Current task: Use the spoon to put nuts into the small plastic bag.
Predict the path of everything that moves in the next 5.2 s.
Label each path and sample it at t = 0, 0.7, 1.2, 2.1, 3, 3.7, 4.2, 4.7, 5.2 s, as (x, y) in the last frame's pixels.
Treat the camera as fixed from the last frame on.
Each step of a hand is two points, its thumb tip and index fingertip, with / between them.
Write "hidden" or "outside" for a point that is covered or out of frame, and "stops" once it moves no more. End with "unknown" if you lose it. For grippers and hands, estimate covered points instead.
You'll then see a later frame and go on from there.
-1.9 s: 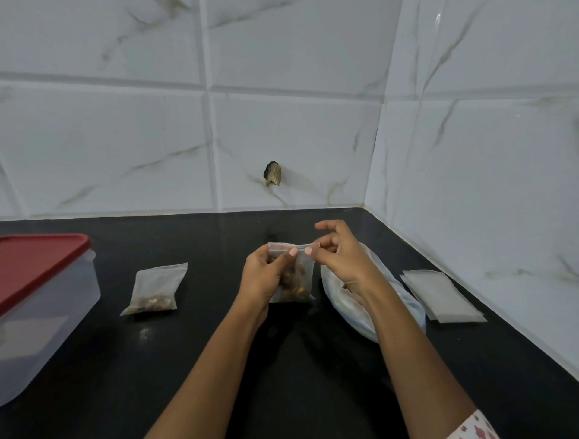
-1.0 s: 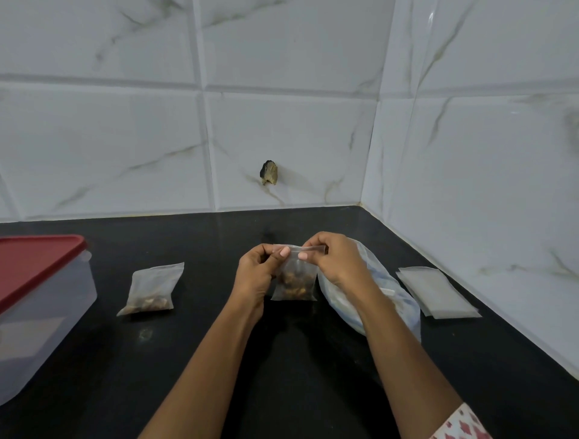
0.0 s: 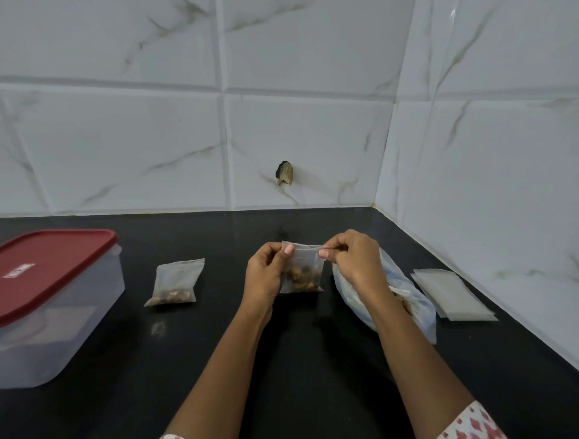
small clear zip bag: (301, 269) (206, 281) (183, 286) (191, 269) (169, 293) stops
small clear zip bag: hidden hidden hidden hidden (458, 283) (461, 278) (400, 244) (329, 258) (335, 262)
left hand: (289, 242)/(293, 247) (165, 250)/(173, 250) (153, 278)/(146, 263) (186, 269)/(155, 239) (452, 284)/(430, 249) (468, 291)/(433, 258) (371, 242)/(376, 216) (303, 250)/(319, 234) (357, 286)/(323, 229)
right hand: (320, 248)/(320, 248) (222, 252)/(219, 256) (200, 264)/(199, 261) (230, 256)/(228, 236) (464, 275)/(451, 246) (483, 286)/(468, 261) (411, 246)/(416, 213) (355, 243)/(351, 244) (352, 244)/(349, 237)

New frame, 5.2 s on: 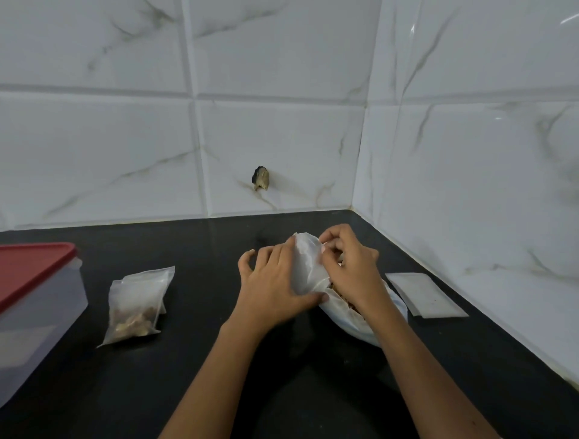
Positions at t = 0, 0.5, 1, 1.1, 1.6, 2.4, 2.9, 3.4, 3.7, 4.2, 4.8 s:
small clear zip bag: (306, 266) (300, 266) (302, 275) (303, 275) (293, 277) (308, 280) (311, 289) stops
left hand: (329, 289)/(295, 233) (320, 280)/(297, 231) (322, 278)/(308, 241) (323, 281)/(311, 246) (321, 278)/(303, 251) (338, 281)/(312, 250) (334, 296)/(311, 262) (334, 298)/(312, 264) (335, 298)/(313, 265) (336, 295)/(314, 262) (340, 292)/(314, 257)
right hand: (323, 247)/(319, 241) (311, 260)/(307, 230) (303, 259)/(300, 223) (308, 254)/(305, 218) (307, 245)/(307, 214) (361, 257)/(355, 255) (362, 268)/(358, 262) (358, 274)/(358, 268) (354, 274)/(353, 268) (360, 275)/(354, 279) (382, 279)/(373, 282)

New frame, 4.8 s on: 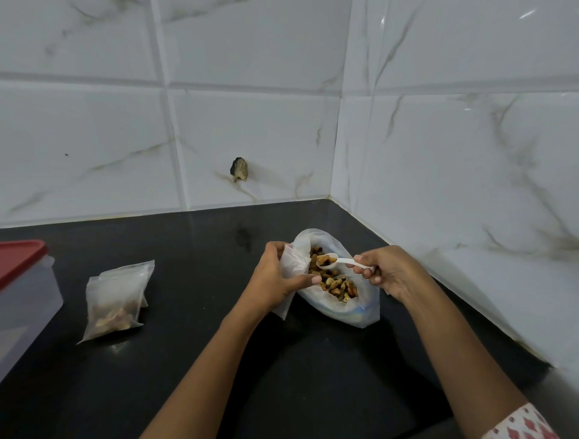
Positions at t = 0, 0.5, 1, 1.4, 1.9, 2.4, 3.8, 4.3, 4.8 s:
white plastic spoon: (340, 261) (332, 244) (308, 262) (298, 255) (336, 249) (335, 273) (347, 270) (341, 249) (310, 267)
right hand: (359, 262)/(350, 265) (351, 248)/(345, 251) (316, 253)/(309, 259) (322, 259)/(310, 258) (352, 239)/(342, 234) (341, 277)/(334, 264) (365, 270)/(357, 269) (358, 252)/(349, 255) (322, 256)/(311, 256)

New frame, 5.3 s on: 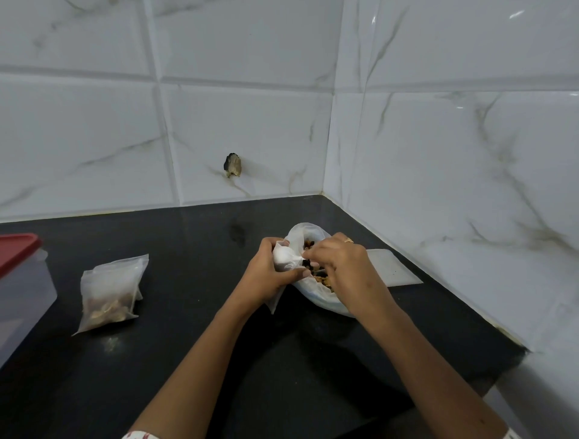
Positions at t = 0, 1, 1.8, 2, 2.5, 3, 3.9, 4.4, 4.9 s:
white plastic spoon: (292, 257) (314, 252) (324, 259) (318, 260) (333, 254) (325, 239) (291, 252) (317, 234) (316, 249)
left hand: (309, 268)/(289, 241) (304, 272)/(284, 242) (307, 269)/(286, 238) (307, 271)/(287, 240) (311, 267)/(286, 238) (310, 270)/(290, 238) (304, 264)/(286, 237) stops
right hand: (310, 262)/(309, 272) (329, 252)/(318, 246) (335, 257)/(329, 263) (328, 256)/(323, 264) (349, 256)/(341, 259) (346, 243)/(333, 245) (317, 249)/(300, 252) (335, 235)/(325, 229) (324, 250)/(325, 250)

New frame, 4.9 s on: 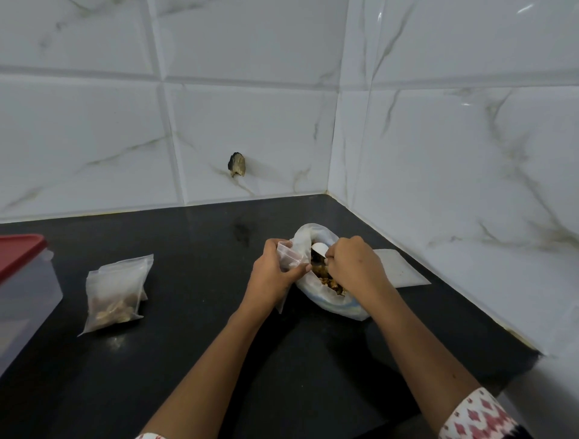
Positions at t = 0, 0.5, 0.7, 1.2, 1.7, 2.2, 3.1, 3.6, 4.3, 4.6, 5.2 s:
small clear zip bag: (288, 264) (266, 260) (261, 261) (261, 259) (256, 260) (263, 260) (258, 258) (259, 258) (255, 258) (254, 256) (197, 270)
white plastic spoon: (321, 250) (331, 262) stops
left hand: (310, 261)/(291, 239) (286, 249)/(261, 229) (272, 243)/(251, 227) (251, 237)/(253, 236) (248, 238)/(255, 240) (253, 238)/(258, 243) (243, 233)/(246, 236) (243, 231)/(249, 236) (238, 231)/(244, 237) (233, 241)/(243, 244) (160, 249)/(166, 248)
right hand: (329, 251)/(331, 250) (267, 244)/(270, 245) (266, 238)/(261, 238) (275, 236)/(281, 215) (265, 238)/(271, 222) (273, 237)/(273, 225) (259, 238)/(263, 234) (266, 235)/(267, 238) (273, 234)/(269, 231) (271, 234)/(271, 225) (220, 244)/(216, 247)

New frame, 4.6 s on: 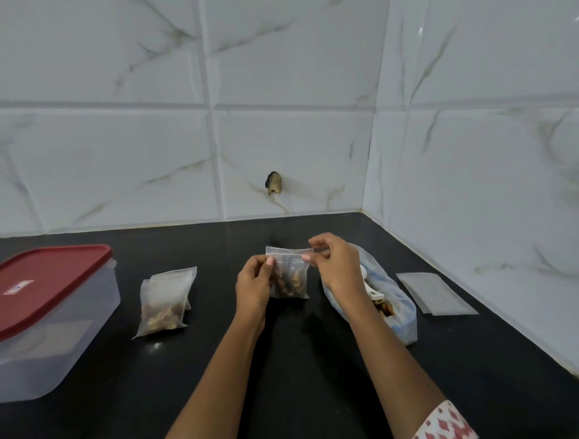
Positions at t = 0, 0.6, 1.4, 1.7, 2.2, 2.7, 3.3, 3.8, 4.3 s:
small clear zip bag: (289, 273) (236, 284) (171, 304) (177, 303) (177, 293) (163, 312) stops
small clear zip bag: hidden hidden hidden hidden hidden (440, 299) (449, 285) (447, 277) (370, 252)
left hand: (270, 258)/(279, 261) (206, 263)/(210, 262) (134, 287)/(145, 292) (147, 288)/(150, 283) (167, 287)/(139, 266) (296, 259)/(274, 230) (434, 286)/(412, 253) (433, 291)/(418, 259) (336, 246)/(336, 230)
right hand: (306, 252)/(307, 243) (258, 260)/(255, 263) (188, 283)/(186, 284) (189, 281)/(185, 282) (204, 272)/(208, 256) (333, 254)/(331, 228) (440, 292)/(435, 271) (445, 288)/(442, 261) (371, 246)/(374, 219)

